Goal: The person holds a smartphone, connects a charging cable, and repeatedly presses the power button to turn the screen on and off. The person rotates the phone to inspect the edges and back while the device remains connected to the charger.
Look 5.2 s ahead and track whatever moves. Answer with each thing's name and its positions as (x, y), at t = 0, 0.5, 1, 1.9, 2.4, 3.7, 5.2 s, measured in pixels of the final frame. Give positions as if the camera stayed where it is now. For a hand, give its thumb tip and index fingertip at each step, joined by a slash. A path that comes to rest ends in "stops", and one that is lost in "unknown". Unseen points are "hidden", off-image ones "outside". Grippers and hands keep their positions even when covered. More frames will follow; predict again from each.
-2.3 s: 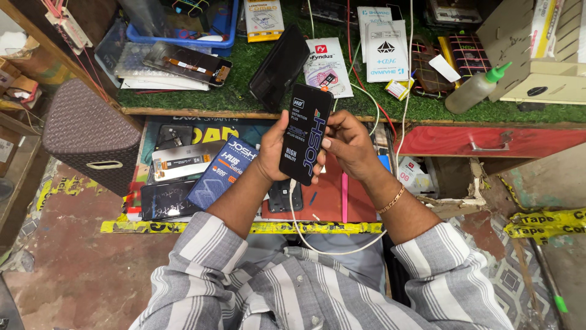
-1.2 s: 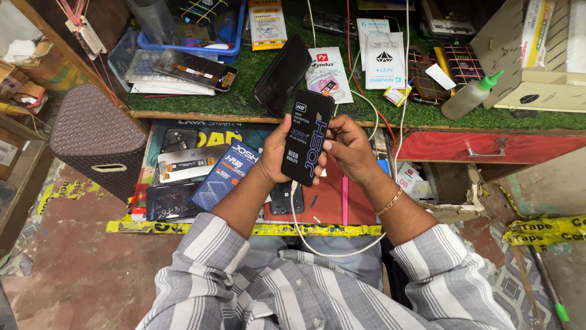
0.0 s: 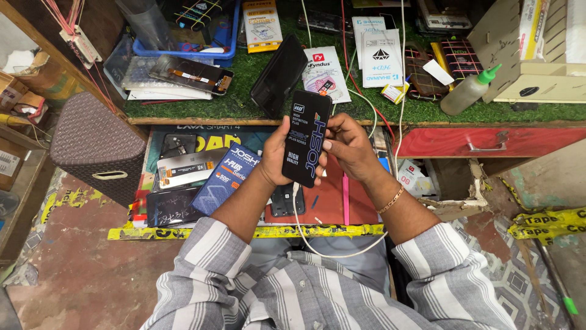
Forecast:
right hand: (325, 143)/(325, 127) (325, 144)/(325, 128) (324, 145)/(324, 128) (323, 145)/(324, 128) (323, 144)/(323, 129) (323, 145)/(325, 129) (324, 133)/(316, 118)

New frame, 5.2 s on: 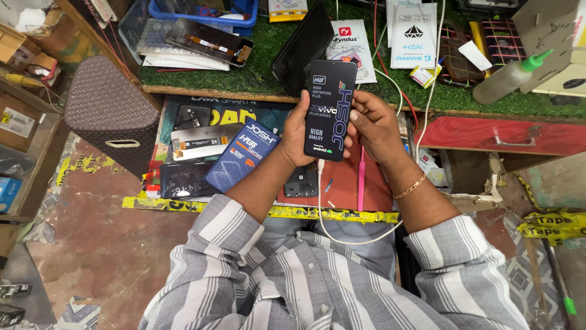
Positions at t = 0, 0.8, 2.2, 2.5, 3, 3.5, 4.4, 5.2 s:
right hand: (352, 114)/(344, 96) (331, 132)/(348, 80) (333, 128)/(346, 80) stops

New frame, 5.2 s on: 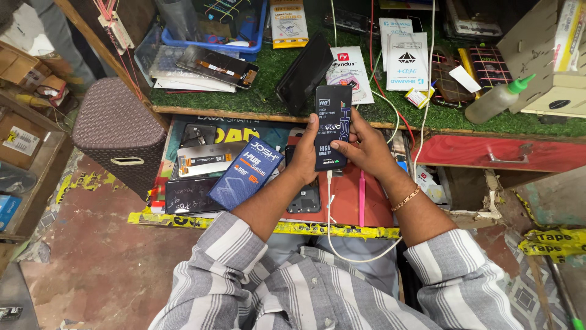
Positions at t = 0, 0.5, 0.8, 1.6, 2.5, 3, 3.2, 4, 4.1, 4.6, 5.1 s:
right hand: (332, 145)/(345, 102) (334, 144)/(347, 103) (333, 145)/(347, 102) (334, 147)/(345, 109) outside/(350, 316) (340, 316)/(326, 294) (389, 320)/(391, 309) (367, 111)/(361, 104) (364, 116)/(359, 107) (367, 113)/(362, 102) (372, 114)/(353, 106)

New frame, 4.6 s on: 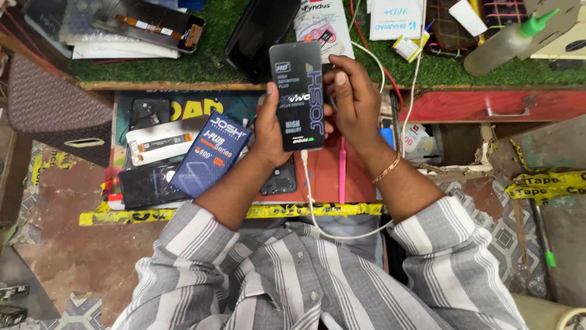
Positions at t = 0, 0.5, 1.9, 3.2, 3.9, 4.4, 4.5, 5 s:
right hand: (339, 74)/(333, 57) (344, 76)/(323, 64) (334, 96)/(326, 61) (296, 147)/(326, 58) (305, 139)/(331, 54) (307, 136)/(330, 56) (307, 135)/(333, 56) (314, 119)/(334, 55)

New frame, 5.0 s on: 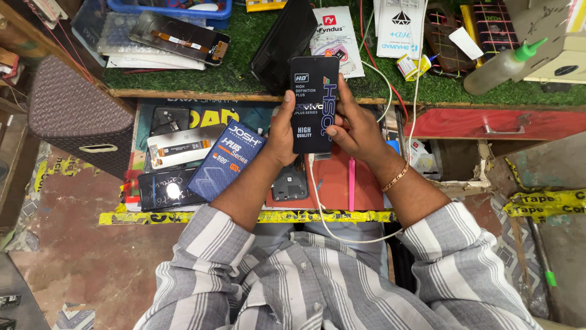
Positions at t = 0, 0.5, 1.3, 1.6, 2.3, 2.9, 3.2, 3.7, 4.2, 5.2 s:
right hand: (325, 128)/(344, 74) (333, 124)/(344, 75) (332, 118)/(345, 75) stops

